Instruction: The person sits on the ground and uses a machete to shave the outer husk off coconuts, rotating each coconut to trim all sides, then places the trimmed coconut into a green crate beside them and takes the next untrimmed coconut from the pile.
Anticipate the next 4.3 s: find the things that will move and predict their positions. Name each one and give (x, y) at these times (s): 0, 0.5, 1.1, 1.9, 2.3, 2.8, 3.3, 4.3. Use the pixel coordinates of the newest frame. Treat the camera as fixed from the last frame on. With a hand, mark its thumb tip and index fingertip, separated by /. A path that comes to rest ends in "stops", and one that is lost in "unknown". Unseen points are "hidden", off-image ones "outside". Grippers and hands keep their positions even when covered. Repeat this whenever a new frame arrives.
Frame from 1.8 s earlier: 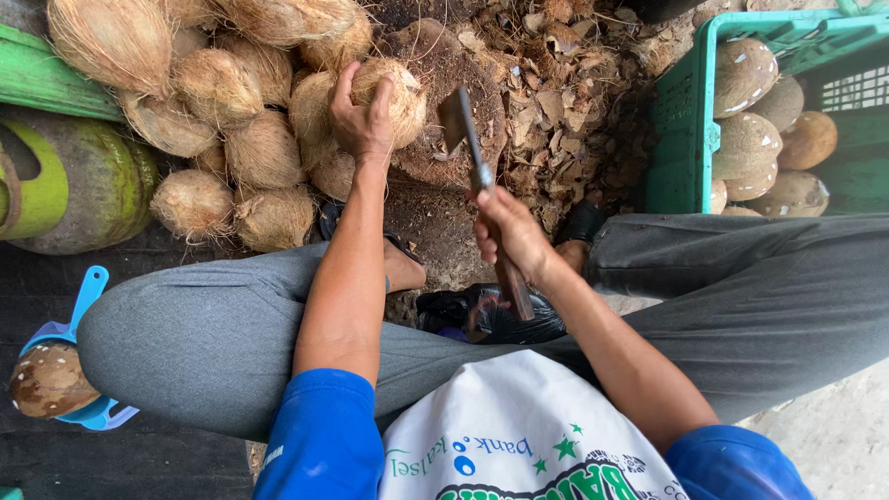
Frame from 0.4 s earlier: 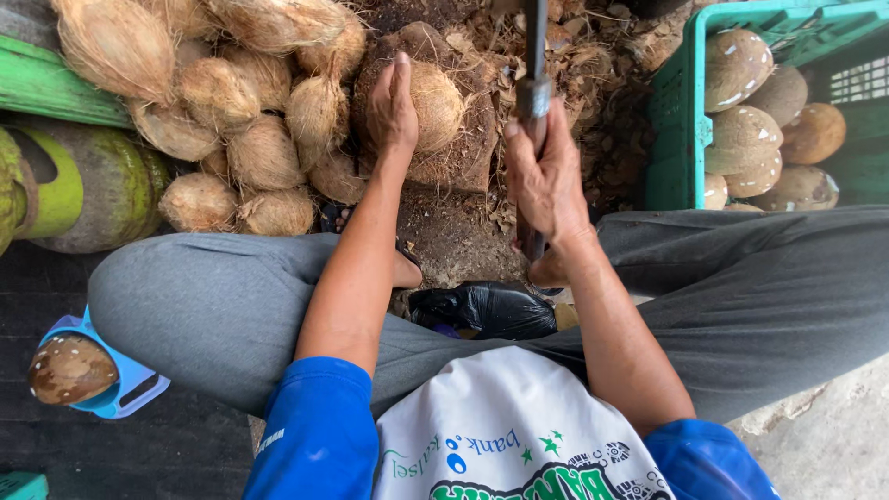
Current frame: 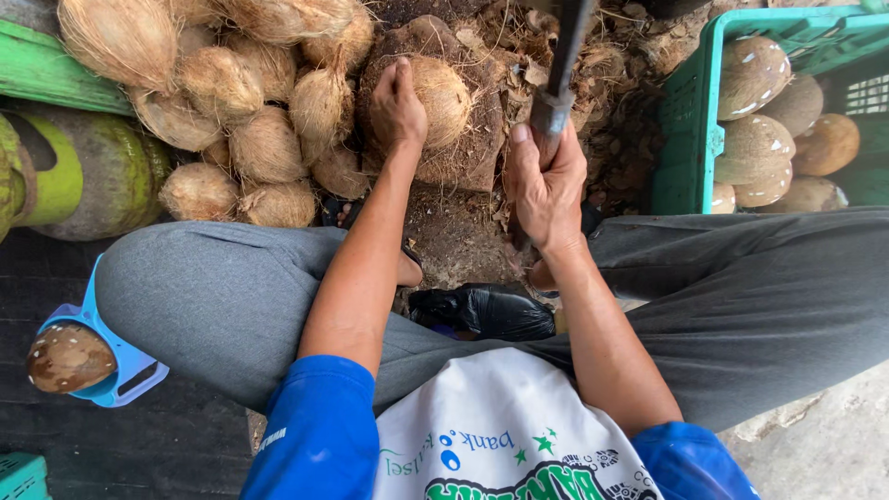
machete with wooden handle: (553, 106) (527, 124) (499, 143) (500, 142) (511, 139) (508, 138) (498, 158) (516, 136)
left hand: (393, 47)/(412, 79) (404, 55)/(415, 64) (411, 62)/(418, 70) (418, 68)/(419, 74) (431, 77)/(416, 68) (423, 76)/(412, 69) (428, 72)/(415, 64) (439, 71)/(389, 41)
right hand: (515, 142)/(518, 145) (491, 148)/(495, 154) (484, 154)/(498, 169) (481, 159)/(492, 178) (489, 156)/(501, 180) (486, 159)/(489, 171) (484, 168)/(495, 188) (493, 157)/(499, 165)

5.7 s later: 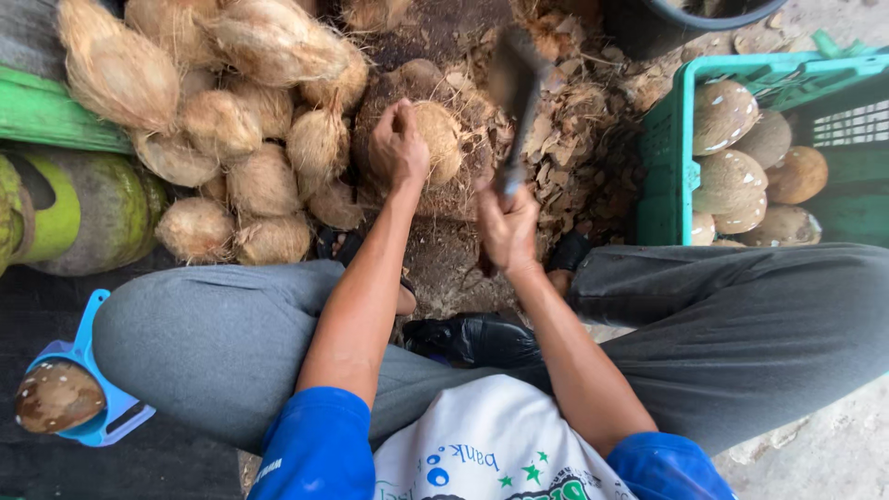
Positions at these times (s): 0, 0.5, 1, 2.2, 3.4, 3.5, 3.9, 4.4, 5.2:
machete with wooden handle: (511, 167) (478, 181) (505, 161) (489, 162) (467, 177) (467, 176) (473, 179) (504, 155) (512, 156)
left hand: (400, 96)/(414, 111) (401, 100)/(411, 113) (404, 105)/(415, 112) (403, 112)/(408, 112) outside/(879, 475) (691, 446)/(799, 385) (677, 401)/(772, 334) (395, 102)/(389, 103) (405, 101)/(412, 117)
right hand: (478, 185)/(485, 200) (462, 196)/(474, 213) (478, 184)/(485, 199) (470, 185)/(487, 200) (449, 195)/(469, 212) (447, 195)/(465, 212) (460, 200)/(468, 196) (486, 181)/(488, 192) (485, 186)/(494, 206)

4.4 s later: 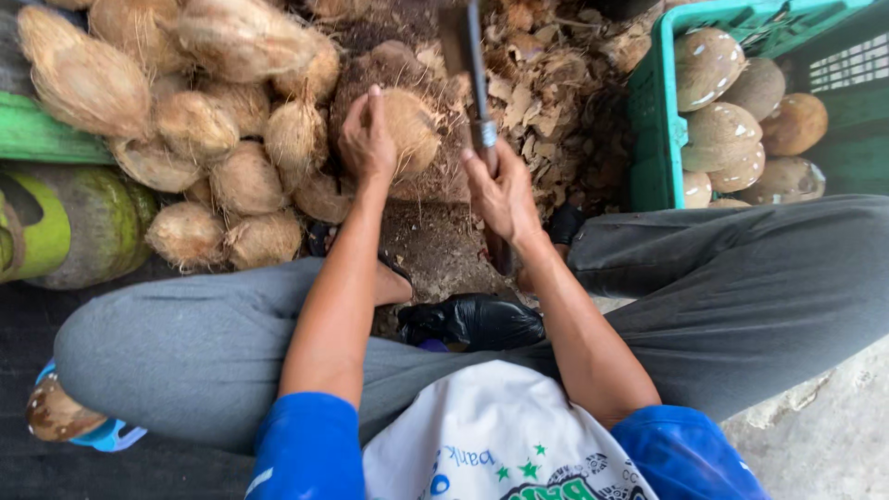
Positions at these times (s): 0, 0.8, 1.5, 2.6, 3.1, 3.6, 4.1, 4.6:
machete with wooden handle: (486, 132) (494, 131) (469, 150) (481, 146) (465, 160) (482, 141) (466, 155) (491, 129)
left hand: (373, 88)/(369, 92) (383, 87)/(393, 103) (383, 92)/(388, 102) (370, 84)/(387, 103) (378, 80)/(395, 96) stops
right hand: (470, 160)/(474, 171) (469, 165)/(481, 184) (446, 167)/(462, 189) (456, 162)/(470, 182) (443, 177)/(466, 199) (456, 165)/(468, 184) (461, 165)/(457, 175) (469, 154)/(486, 178)

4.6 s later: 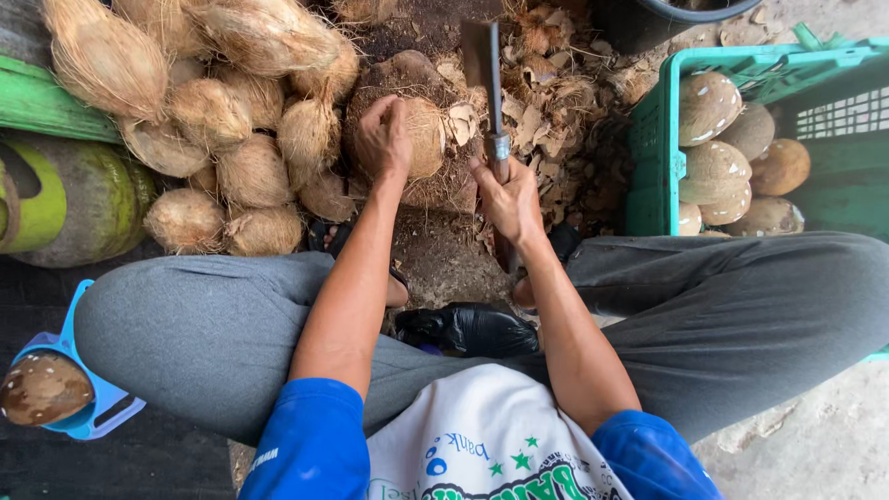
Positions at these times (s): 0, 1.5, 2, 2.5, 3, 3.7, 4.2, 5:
machete with wooden handle: (499, 144) (503, 148) (507, 148) (522, 146) (475, 162) (482, 164) (472, 165) (484, 165)
right hand: (475, 166)/(490, 191) (473, 171)/(481, 186) (481, 167)/(491, 192) (481, 164)/(486, 194) (467, 186)/(462, 185) (466, 187)/(472, 189) (452, 179)/(464, 201) (465, 182)/(472, 200)

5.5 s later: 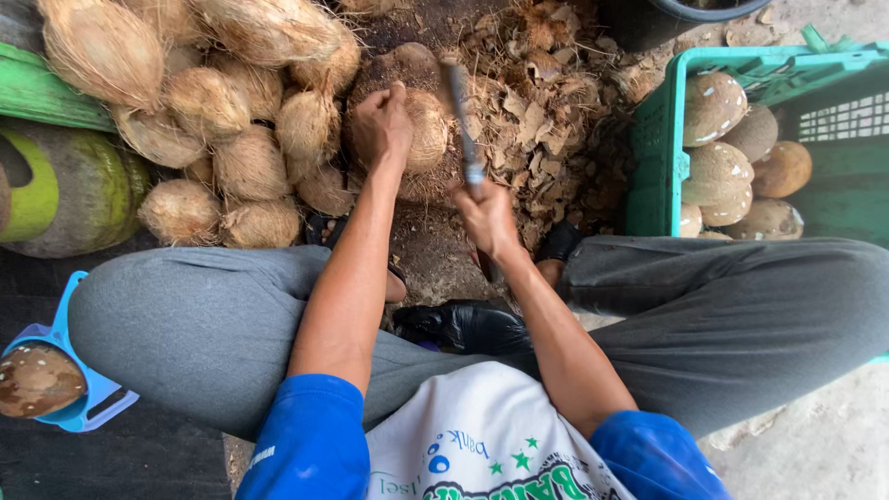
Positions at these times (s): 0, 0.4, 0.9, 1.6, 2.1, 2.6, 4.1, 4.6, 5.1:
machete with wooden handle: (472, 169) (465, 167) (468, 167) (463, 178) (487, 163) (465, 167) (490, 155) (483, 150) (506, 138)
left hand: (394, 81)/(405, 105) (393, 84)/(397, 103) (397, 82)/(402, 105) (377, 93)/(376, 114) (394, 75)/(398, 109) (398, 83)/(401, 110) (390, 82)/(389, 113) stops
right hand: (458, 182)/(466, 204) (458, 188)/(457, 197) (450, 186)/(469, 209) (449, 198)/(467, 215) (458, 176)/(475, 205) (443, 180)/(458, 203) (470, 175)/(479, 180) (459, 170)/(474, 192) (471, 159)/(475, 187)

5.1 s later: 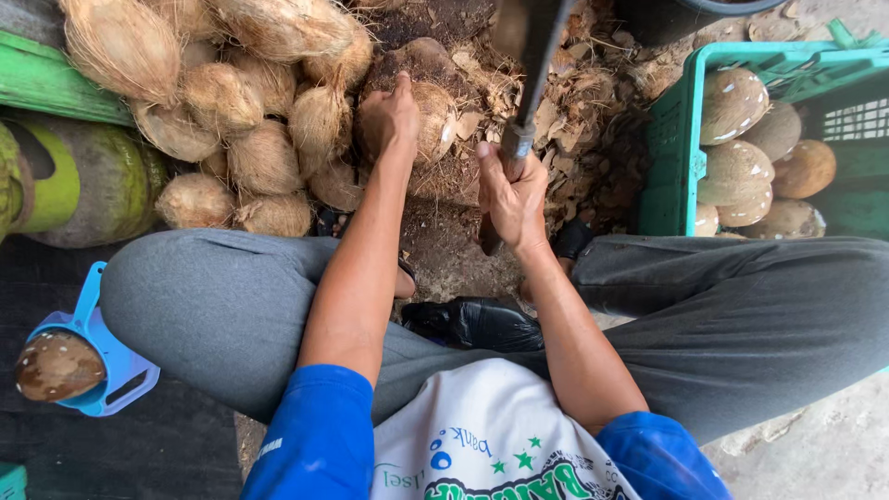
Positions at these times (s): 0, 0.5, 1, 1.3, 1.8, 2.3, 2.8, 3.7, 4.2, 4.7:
machete with wooden handle: (518, 135) (494, 155) (487, 155) (482, 163) (480, 165) (484, 157) (503, 149) (487, 158) (498, 152) (488, 158)
right hand: (483, 156)/(486, 184) (462, 168)/(469, 181) (468, 172)/(478, 194) (460, 183)/(479, 202) (460, 185)/(470, 202) (461, 175)/(480, 200) (477, 167)/(481, 183) (464, 171)/(481, 192) (475, 171)/(492, 198) (463, 178)/(471, 194)

